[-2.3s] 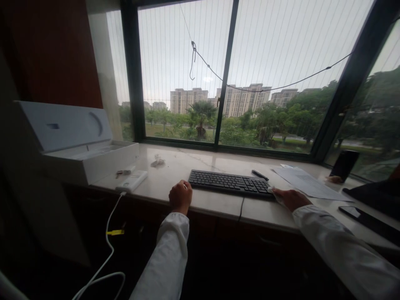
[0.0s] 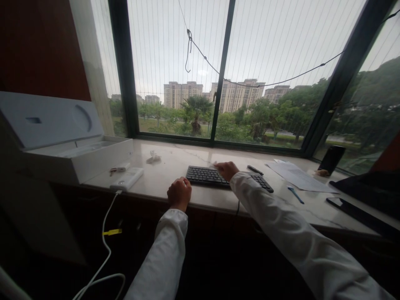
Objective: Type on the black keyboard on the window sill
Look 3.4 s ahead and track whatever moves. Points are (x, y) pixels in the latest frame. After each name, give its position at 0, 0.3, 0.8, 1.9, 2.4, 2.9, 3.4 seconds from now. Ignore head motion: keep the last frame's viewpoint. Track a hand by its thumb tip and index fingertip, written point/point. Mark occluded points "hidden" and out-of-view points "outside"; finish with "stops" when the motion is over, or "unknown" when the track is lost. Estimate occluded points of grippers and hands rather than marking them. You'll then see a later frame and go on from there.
crumpled white tissue: (214, 166) (186, 172) (248, 172) (189, 168) (224, 170) (258, 172) (250, 172)
right hand: (218, 167)/(214, 166) (189, 172)/(188, 172) (251, 177)/(246, 175) (191, 168)/(190, 170) (230, 170)/(229, 171) (261, 174)/(259, 172) (254, 175)/(248, 172)

